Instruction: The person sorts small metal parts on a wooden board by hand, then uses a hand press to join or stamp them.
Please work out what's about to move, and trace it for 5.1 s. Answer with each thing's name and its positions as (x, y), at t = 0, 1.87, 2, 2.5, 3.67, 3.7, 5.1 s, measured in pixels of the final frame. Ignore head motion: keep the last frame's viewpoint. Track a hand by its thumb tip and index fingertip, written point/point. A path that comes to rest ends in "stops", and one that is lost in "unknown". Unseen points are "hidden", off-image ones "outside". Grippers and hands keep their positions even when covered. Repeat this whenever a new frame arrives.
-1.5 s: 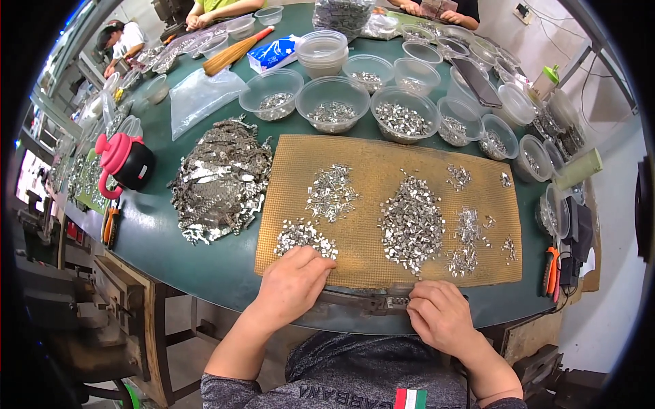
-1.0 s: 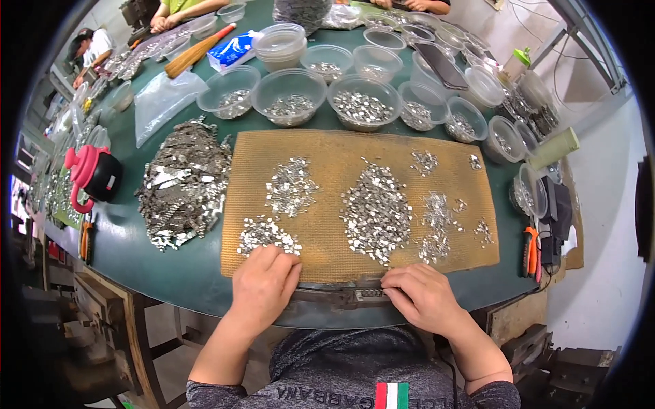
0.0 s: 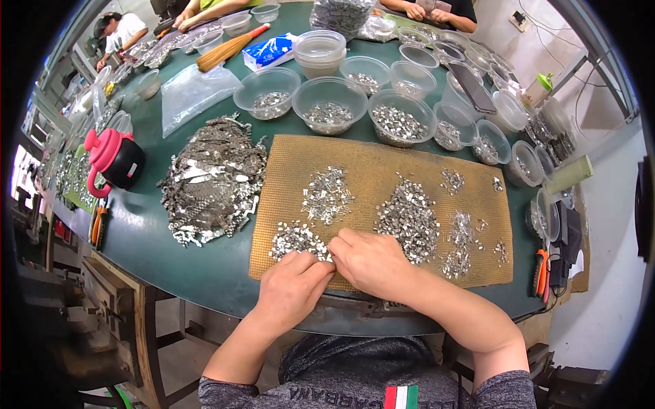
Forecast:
left hand: (326, 273)/(329, 269) (332, 280)/(339, 273) (359, 289)/(364, 283) (387, 309)/(393, 302) (402, 308)/(411, 274) (403, 312)/(413, 277) (429, 268)/(429, 264)
right hand: (334, 257)/(341, 253) (434, 308)/(440, 299) (428, 307)/(437, 298) (427, 308)/(435, 299) (425, 284)/(420, 268) (426, 285)/(421, 271) (441, 279)/(445, 276)

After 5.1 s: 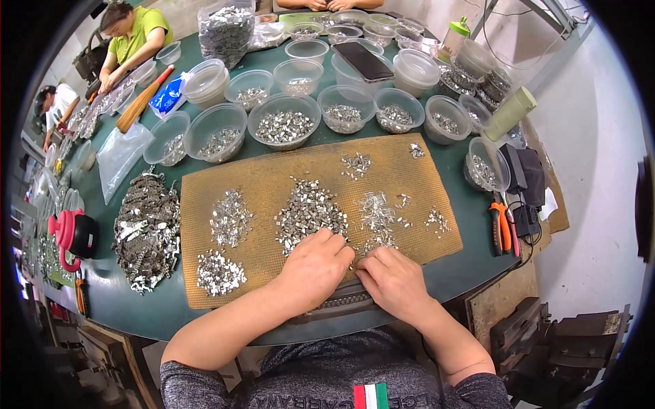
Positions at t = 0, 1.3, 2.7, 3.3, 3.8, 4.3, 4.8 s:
left hand: (342, 265)/(339, 262) (347, 307)/(350, 300) (325, 288)/(323, 283) (320, 298)/(321, 291) (321, 299)/(322, 293) (323, 302)/(323, 294) (342, 303)/(344, 297)
right hand: (360, 273)/(363, 268) (351, 270)/(359, 267) (358, 272)/(357, 265) (358, 273)/(358, 269) (360, 287)/(360, 282) (358, 296)/(354, 288) (352, 270)/(351, 265)

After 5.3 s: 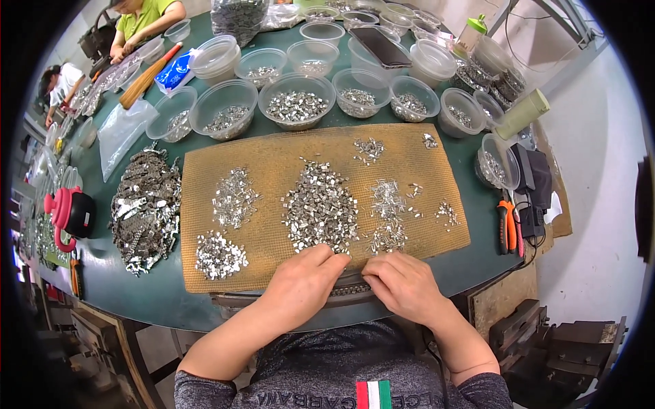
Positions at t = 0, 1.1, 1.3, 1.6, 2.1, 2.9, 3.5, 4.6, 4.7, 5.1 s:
left hand: (337, 274)/(343, 262) (325, 279)/(324, 272) (318, 284)/(320, 274) (318, 289)/(321, 281) (321, 290)/(321, 283) (329, 291)/(330, 285) (329, 277)/(332, 265) (327, 272)/(319, 268) (323, 274)/(317, 270) (308, 283)/(310, 275)
right hand: (368, 277)/(369, 271) (355, 296)/(355, 288) (356, 295)/(355, 287) (359, 288)/(357, 281) (345, 271)/(347, 264) (348, 293)/(345, 285) (354, 264)/(354, 256) (359, 263)/(358, 258) (357, 263)/(356, 258) (352, 277)/(353, 270)

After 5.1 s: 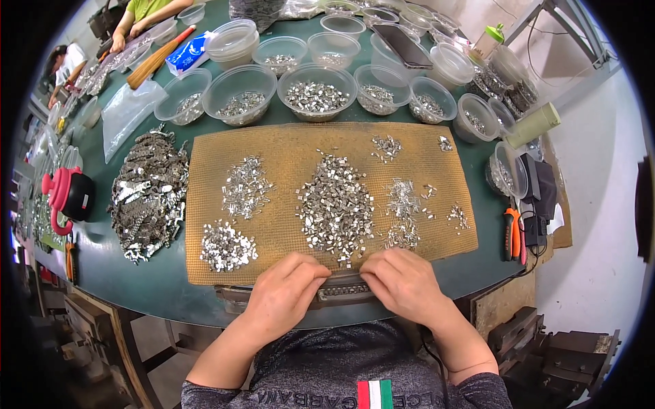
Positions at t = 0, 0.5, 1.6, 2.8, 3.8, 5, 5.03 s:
left hand: (321, 280)/(324, 272) (321, 287)/(320, 279) (327, 272)/(329, 263) (311, 286)/(305, 280) (324, 295)/(326, 289) (319, 294)/(319, 286) (319, 293)/(319, 286)
right hand: (366, 275)/(367, 269) (355, 294)/(354, 285) (370, 263)/(372, 256) (348, 290)/(346, 282) (360, 264)/(358, 258) (336, 296)/(332, 288) (336, 297)/(332, 288)

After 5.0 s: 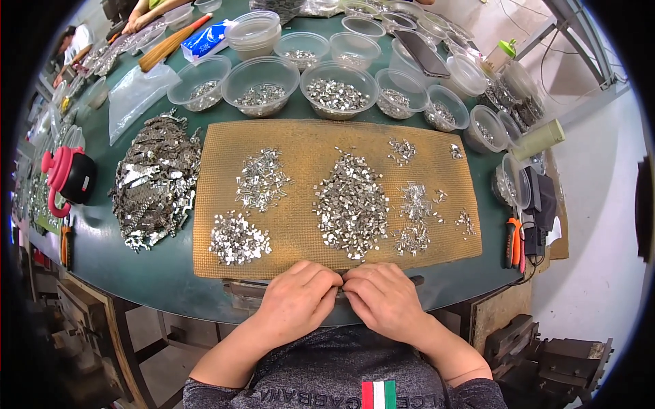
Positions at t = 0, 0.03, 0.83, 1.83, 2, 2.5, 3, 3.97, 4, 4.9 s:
left hand: (333, 291)/(335, 283) (334, 290)/(335, 283) (334, 288)/(338, 282) (315, 287)/(316, 281) (288, 280)/(290, 278) (245, 276)/(245, 273) (253, 277)/(253, 274) unknown
right hand: (350, 294)/(348, 285) (349, 294)/(348, 285) (356, 287)/(360, 277) (397, 286)/(403, 277) (396, 287)/(403, 277) (393, 287)/(397, 280) (397, 284)/(399, 276) (392, 269)/(389, 264) (393, 265)/(390, 260) (398, 288)/(401, 281)

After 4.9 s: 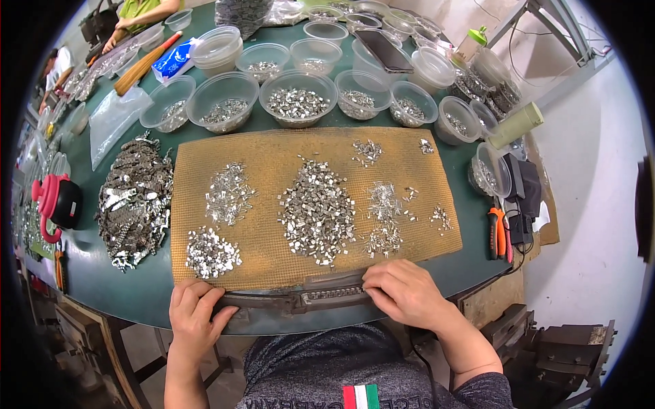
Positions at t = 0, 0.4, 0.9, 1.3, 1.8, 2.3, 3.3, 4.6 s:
hinged metal assembly jig: (320, 298) (321, 297) (321, 297) (359, 294) (344, 295) (333, 312) (335, 305) (335, 305)
left hand: (234, 310)/(219, 291) (232, 311)/(218, 298) (262, 359)/(236, 341) (362, 327)/(374, 308) (313, 307)/(312, 281) (305, 327)/(302, 310) (280, 283)/(278, 274) (249, 207)/(242, 205)
right hand: (370, 291)/(371, 284) (370, 295)/(369, 288) (372, 294)/(373, 285) (396, 287)/(396, 275) (392, 300)/(395, 288) (384, 326)/(379, 295) (376, 166)/(377, 161) (395, 256)/(395, 251)

